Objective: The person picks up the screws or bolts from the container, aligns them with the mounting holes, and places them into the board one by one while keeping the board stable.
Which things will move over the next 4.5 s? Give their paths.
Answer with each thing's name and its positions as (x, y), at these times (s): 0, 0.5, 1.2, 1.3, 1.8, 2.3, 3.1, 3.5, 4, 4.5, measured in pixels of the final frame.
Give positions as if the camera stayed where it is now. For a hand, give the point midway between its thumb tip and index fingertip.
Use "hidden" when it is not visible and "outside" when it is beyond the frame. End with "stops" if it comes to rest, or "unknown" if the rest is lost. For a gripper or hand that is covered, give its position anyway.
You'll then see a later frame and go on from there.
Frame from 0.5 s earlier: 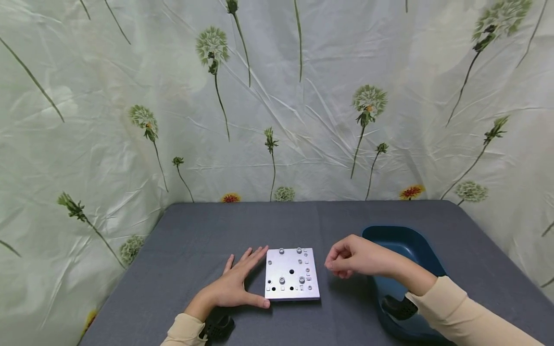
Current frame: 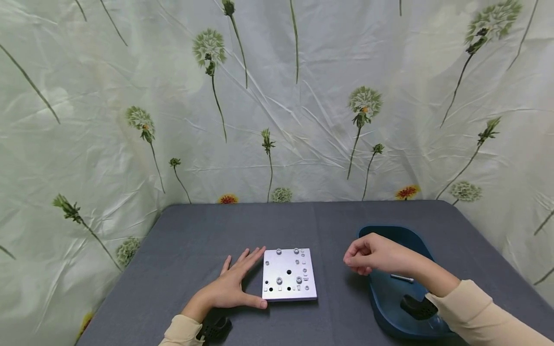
long silver screw: (402, 278) (402, 278) (400, 278) (398, 276) (385, 275) (380, 269) (373, 248) (356, 240) (338, 239) (327, 240)
right hand: (345, 266) (376, 266) (402, 283) (402, 284) (390, 282) (387, 278) (378, 256) (361, 245) (342, 242) (331, 241)

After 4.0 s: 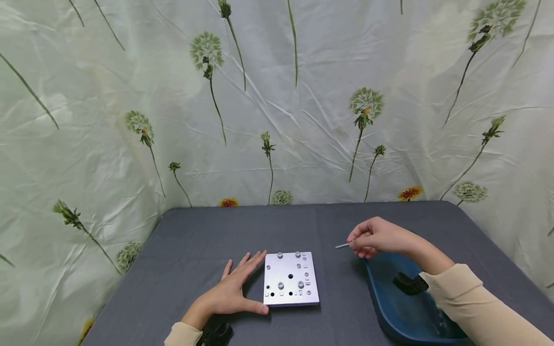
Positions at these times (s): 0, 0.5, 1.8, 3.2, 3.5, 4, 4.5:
long silver screw: (344, 245) (332, 246) (306, 254) (288, 269) stops
right hand: (348, 247) (336, 246) (305, 248) (281, 263) stops

